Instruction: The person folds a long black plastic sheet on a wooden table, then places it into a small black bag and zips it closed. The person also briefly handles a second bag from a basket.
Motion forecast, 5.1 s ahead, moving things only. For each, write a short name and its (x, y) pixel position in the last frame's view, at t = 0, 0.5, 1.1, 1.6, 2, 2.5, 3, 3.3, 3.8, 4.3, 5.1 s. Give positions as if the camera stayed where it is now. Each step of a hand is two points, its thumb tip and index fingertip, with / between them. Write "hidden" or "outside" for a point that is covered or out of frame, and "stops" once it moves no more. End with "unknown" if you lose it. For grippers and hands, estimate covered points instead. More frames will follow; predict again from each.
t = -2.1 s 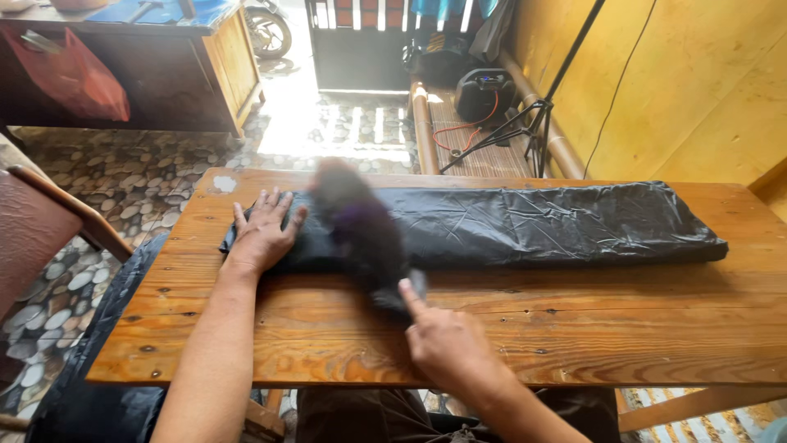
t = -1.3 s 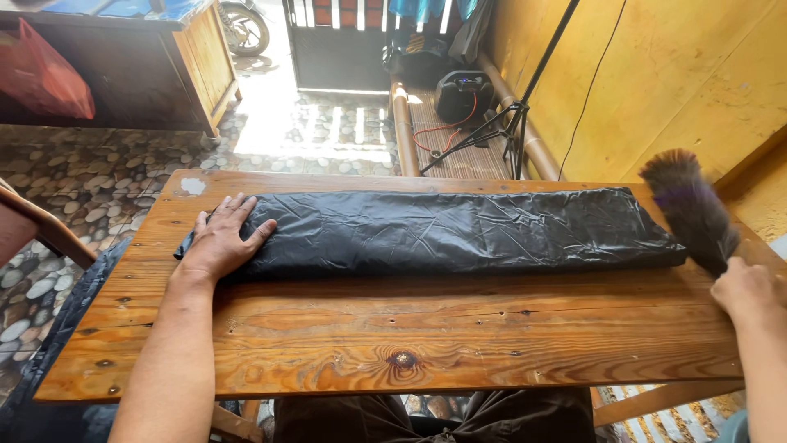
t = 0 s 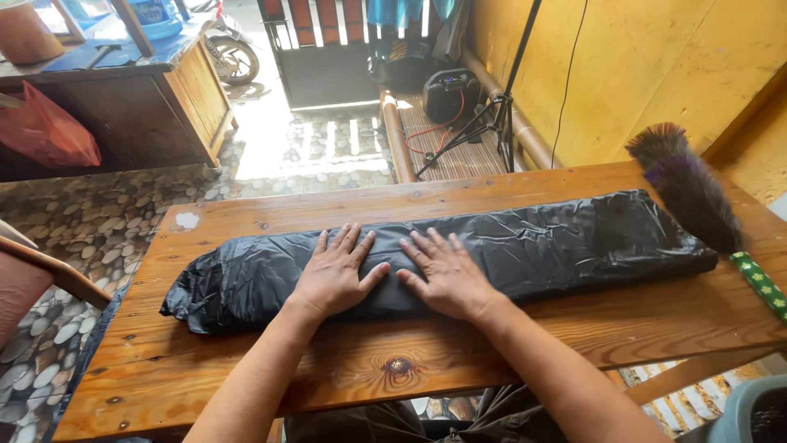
long black plastic sheet: (443, 258) (441, 262) (441, 267) (442, 263) (437, 268) (435, 269) (428, 268) (422, 268) (415, 270) (412, 274) (398, 275)
left hand: (388, 267)/(374, 235) (359, 261)/(345, 235) (292, 261)/(280, 237) (289, 260)/(277, 237) (276, 264)/(261, 243) (272, 262)/(259, 241) (278, 266)/(260, 242) (277, 265)/(260, 243) (277, 261)/(261, 244) (279, 260)/(259, 240) (265, 263)/(263, 240)
right hand: (398, 276)/(400, 245) (555, 231)/(574, 216) (555, 230)/(574, 214) (607, 223)/(633, 211) (607, 223)/(634, 211) (606, 223)/(633, 211) (612, 215)/(633, 210) (495, 206)/(511, 185) (286, 286)/(295, 255) (288, 289)/(297, 259) (272, 275)/(271, 250)

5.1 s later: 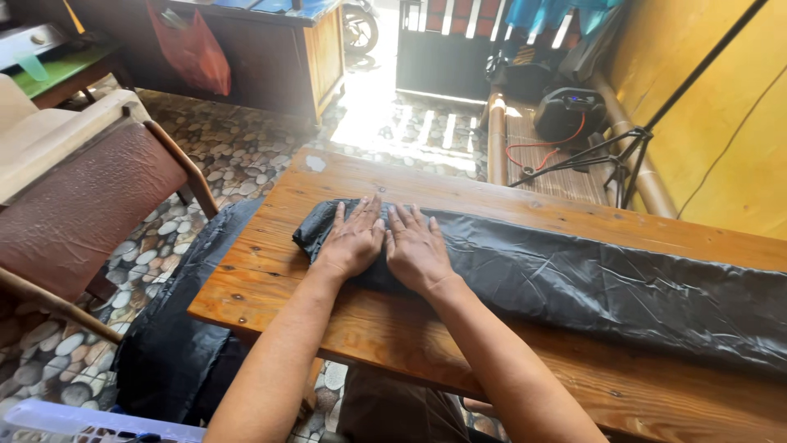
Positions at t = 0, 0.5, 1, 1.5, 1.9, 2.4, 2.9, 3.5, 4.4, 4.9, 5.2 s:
long black plastic sheet: (529, 273) (522, 269) (527, 273) (532, 273) (540, 273) (551, 278) (564, 285) (572, 282) (590, 284) (602, 287) (604, 287)
left hand: (381, 222)/(381, 200) (329, 221)/(285, 217) (361, 238)/(328, 238) (374, 250)/(365, 246) (387, 256)/(359, 228) (381, 266)/(377, 217) (392, 268)/(410, 238) (442, 233)/(431, 213) (437, 262)/(431, 218) (412, 246)/(381, 233) (424, 242)/(399, 232)
right hand: (387, 235)/(389, 211) (381, 242)/(381, 219) (382, 242)/(382, 219) (384, 243)/(389, 215) (382, 245)/(393, 218) (391, 242)/(398, 213) (425, 209)/(435, 195) (440, 217)/(440, 198) (409, 214)/(421, 206) (414, 222)/(427, 204) (426, 223)/(433, 201)

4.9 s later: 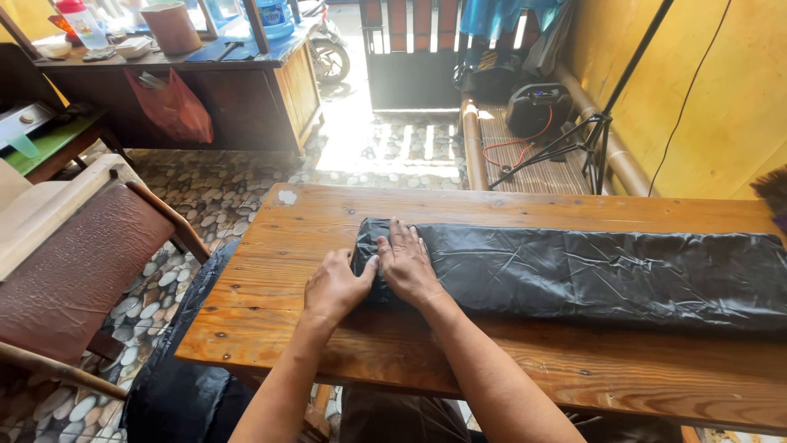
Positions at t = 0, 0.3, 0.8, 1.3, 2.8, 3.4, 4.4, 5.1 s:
long black plastic sheet: (563, 274) (564, 274) (572, 277) (579, 278) (610, 279) (608, 279) (618, 279) (616, 277)
left hand: (380, 262)/(354, 254) (387, 257)/(368, 251) (417, 249)/(398, 240) (415, 272)/(392, 243) (438, 297)/(453, 258) (445, 304)/(451, 263) (474, 254)/(464, 231) (485, 262)/(477, 235)
right hand: (378, 239)/(391, 220) (390, 238)/(397, 217) (424, 215)/(416, 203) (421, 226)/(432, 208) (482, 247)/(491, 214) (472, 257)/(464, 229) (531, 261)/(544, 234) (527, 273)/(534, 246)

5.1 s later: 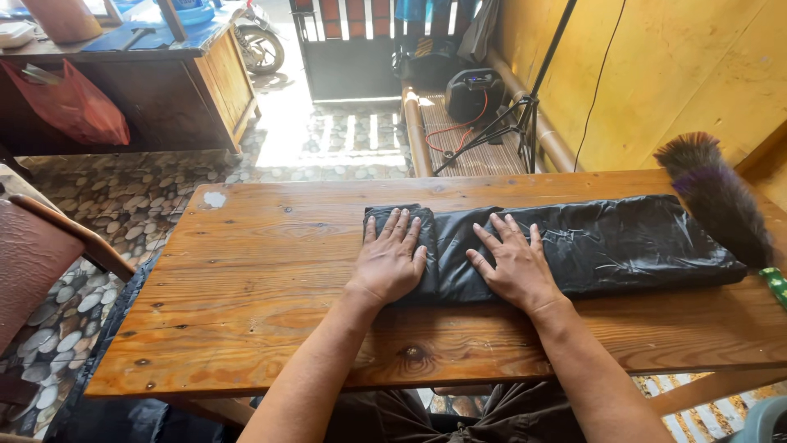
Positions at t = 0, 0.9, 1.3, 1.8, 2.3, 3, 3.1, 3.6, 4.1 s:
left hand: (427, 248)/(418, 222) (427, 253)/(412, 213) (400, 231)/(397, 207) (409, 249)/(396, 224) (390, 252)/(393, 229) (431, 254)/(426, 234) (431, 255)/(426, 234) (429, 253)/(424, 233) (390, 232)/(362, 228)
right hand: (469, 254)/(473, 228) (434, 281)/(430, 245) (435, 281)/(429, 245) (435, 282)/(419, 254) (436, 280)/(420, 257) (443, 275)/(431, 250) (450, 269)/(441, 248) (440, 280)/(427, 253) (442, 280)/(427, 256)

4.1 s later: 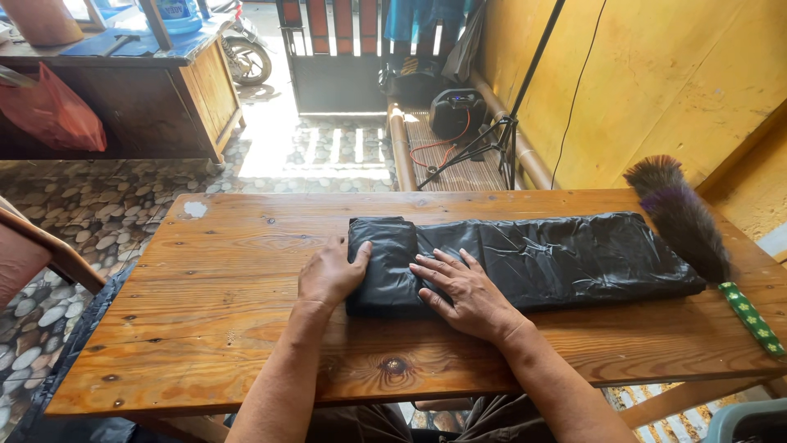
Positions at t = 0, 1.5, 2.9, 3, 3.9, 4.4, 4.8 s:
long black plastic sheet: (521, 262) (525, 262) (508, 260) (509, 260) (511, 246) (436, 252) (432, 253)
left hand: (371, 245)/(344, 240) (419, 281)/(415, 233) (404, 315)/(417, 254) (405, 315)/(417, 254) (403, 307)/(410, 249) (403, 306)/(397, 249) (377, 274)/(360, 224)
right hand: (422, 293)/(408, 268) (420, 294)/(409, 270) (604, 260)/(611, 263) (594, 260)/(602, 263) (567, 241)/(585, 239) (472, 289)/(448, 242) (473, 282)/(439, 242)

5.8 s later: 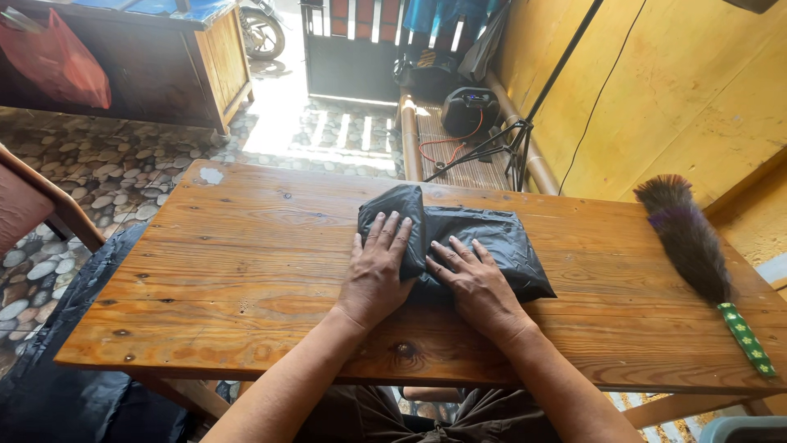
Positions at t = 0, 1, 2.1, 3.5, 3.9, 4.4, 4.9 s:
left hand: (414, 280)/(410, 221) (425, 249)/(419, 238) (437, 257)/(425, 240) (427, 277)/(417, 220) (436, 283)/(420, 223) (433, 249)/(419, 226) (436, 266)/(421, 237)
right hand: (458, 282)/(423, 263) (440, 311)/(418, 261) (456, 261)/(459, 237) (412, 273)/(403, 250) (409, 280)/(399, 247) (440, 253)/(432, 223) (430, 249)/(421, 227)

